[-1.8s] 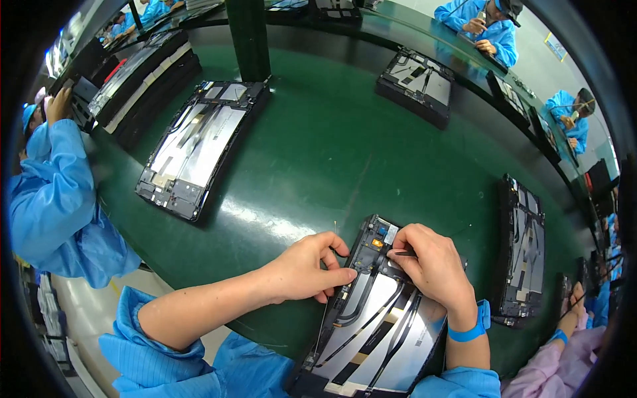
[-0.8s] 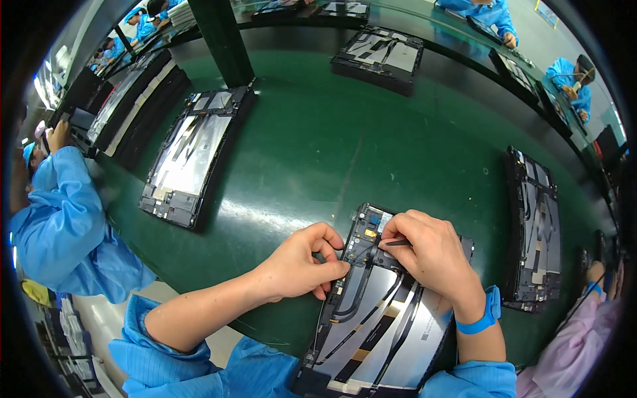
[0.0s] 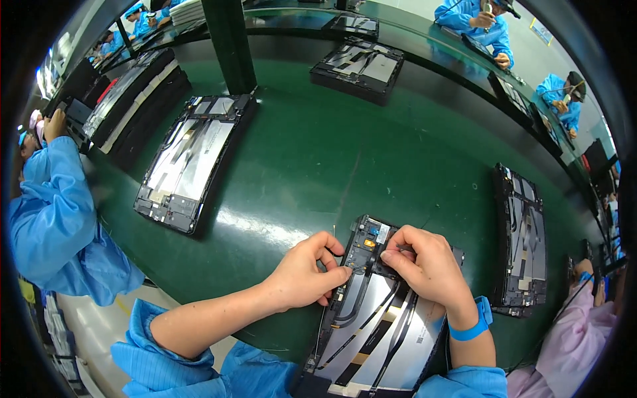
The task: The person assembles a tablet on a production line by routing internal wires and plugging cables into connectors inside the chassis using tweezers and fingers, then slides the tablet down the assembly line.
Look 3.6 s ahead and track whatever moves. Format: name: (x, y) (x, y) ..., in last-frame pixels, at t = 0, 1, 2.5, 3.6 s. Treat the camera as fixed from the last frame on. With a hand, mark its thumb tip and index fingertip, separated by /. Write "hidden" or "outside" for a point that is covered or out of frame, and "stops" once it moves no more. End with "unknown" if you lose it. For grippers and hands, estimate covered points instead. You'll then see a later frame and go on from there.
black tweezers: (402, 250) (385, 279) (383, 277) (446, 266)
left hand: (349, 274)/(340, 256) (348, 270)/(344, 215) (371, 256)/(420, 219) (408, 307)/(372, 278)
right hand: (385, 258)/(394, 253) (383, 286)/(394, 284) (384, 286)/(390, 279) (436, 271)/(443, 271)

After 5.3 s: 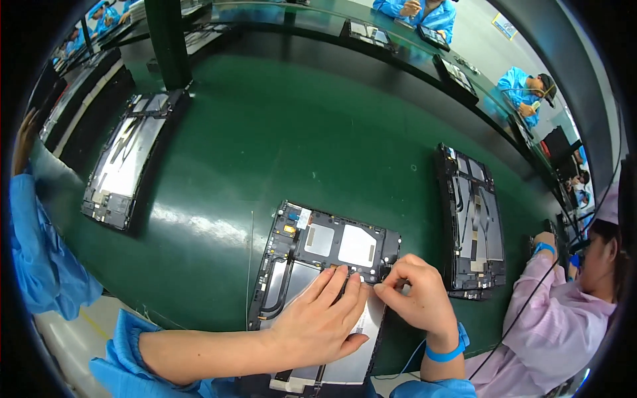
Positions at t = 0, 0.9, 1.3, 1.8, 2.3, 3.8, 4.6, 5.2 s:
black tweezers: (391, 267) (398, 269) (395, 271) (394, 268) (405, 251) (416, 249) (393, 230) (391, 280)
left hand: (362, 335)/(362, 289) (358, 331)/(362, 283) (356, 335)/(363, 286) (361, 328)/(368, 281) (370, 322)/(376, 270) (360, 340)/(370, 277) (367, 332)/(373, 274) (365, 340)/(365, 273)
right hand: (379, 288)/(390, 284) (381, 280)/(393, 282) (381, 284)/(391, 285) (382, 283)/(396, 283) (385, 269)/(391, 260) (391, 264)/(399, 261) (381, 239)/(403, 226) (385, 288)/(397, 286)

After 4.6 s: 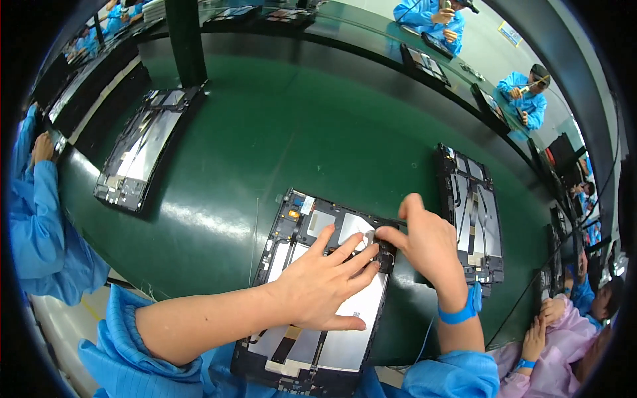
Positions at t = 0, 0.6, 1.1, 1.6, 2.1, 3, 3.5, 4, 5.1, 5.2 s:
open tablet chassis: (318, 294) (320, 291) (323, 289) (320, 294) (320, 293) (310, 311) (306, 316) (309, 314) (311, 303) (312, 303)
black tweezers: (392, 222) (389, 271) (382, 266) (389, 265) (387, 266) (306, 268) (260, 266) (254, 268) (283, 287) (282, 283)
left hand: (363, 322)/(371, 264) (361, 329)/(364, 262) (367, 323)/(368, 258) (365, 326)/(370, 257) (367, 322)/(370, 258) (324, 280)/(313, 220) (252, 363)/(243, 337) (269, 351)/(259, 325) (267, 364)/(255, 330) (267, 367)/(254, 330)
right hand: (381, 230)/(403, 219) (383, 278)/(395, 276) (388, 275)/(400, 278) (392, 269)/(401, 271) (394, 276)/(400, 275) (387, 258)/(382, 245) (273, 291)/(267, 276) (264, 288)/(265, 275) (275, 301)/(279, 290) (273, 297)/(276, 285)

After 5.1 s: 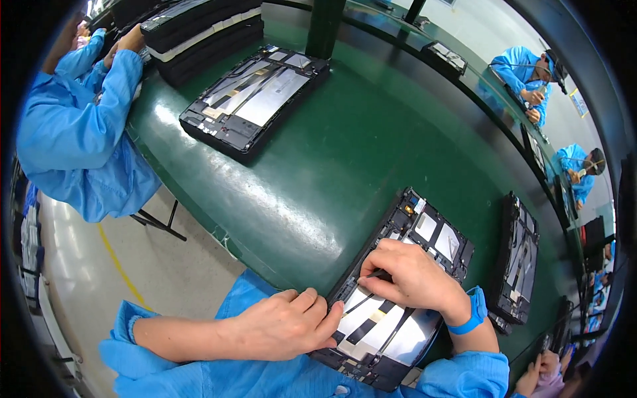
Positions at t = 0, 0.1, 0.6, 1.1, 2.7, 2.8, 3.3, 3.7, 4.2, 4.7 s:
black tweezers: (376, 273) (377, 269) (373, 244) (381, 249) (403, 210) (405, 209) (392, 198) (401, 192) (402, 270) (382, 273)
left hand: (328, 344)/(333, 307) (328, 346)/(331, 308) (355, 329)/(351, 282) (348, 323)/(354, 279) (347, 320)/(352, 283) (345, 317)/(350, 282) (381, 235)/(369, 222) (379, 234)/(371, 222) (385, 236)/(375, 226) (389, 235)/(378, 225)
right hand: (365, 284)/(370, 275) (365, 280)/(369, 270) (365, 271)/(375, 260) (369, 268)/(375, 258) (391, 229)/(396, 224) (391, 228)/(396, 224) (387, 223)/(394, 220) (391, 218)/(397, 213) (396, 283)/(413, 269) (385, 275)/(398, 275)

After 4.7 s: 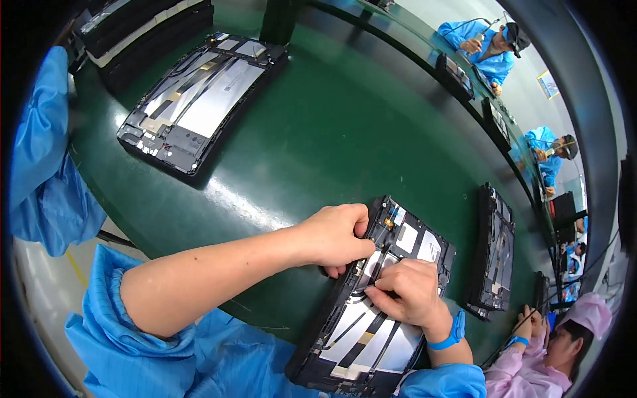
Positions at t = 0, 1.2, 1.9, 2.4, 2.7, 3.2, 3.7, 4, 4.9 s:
open tablet chassis: (376, 303) (374, 296) (390, 309) (402, 308) (421, 305) (416, 316) (396, 296) (262, 171) (248, 114)
black tweezers: (366, 289) hidden (388, 219) (385, 212) (393, 211) (383, 214) hidden hidden hidden
left hand: (370, 249)/(356, 238) (365, 250)/(352, 240) (366, 248)/(351, 237) (359, 267)/(365, 244) (357, 271)/(365, 246) (357, 278)/(366, 250) (296, 370)/(304, 317) (184, 252)/(174, 178) (470, 280)/(458, 262)
right hand: (369, 290)/(384, 289) (382, 254)/(397, 248) (378, 237)/(383, 228) (375, 234)/(384, 225) (379, 233)/(385, 226) (375, 243)/(381, 233) (392, 334)/(396, 326) (274, 204)/(292, 227) (502, 283)/(501, 284)

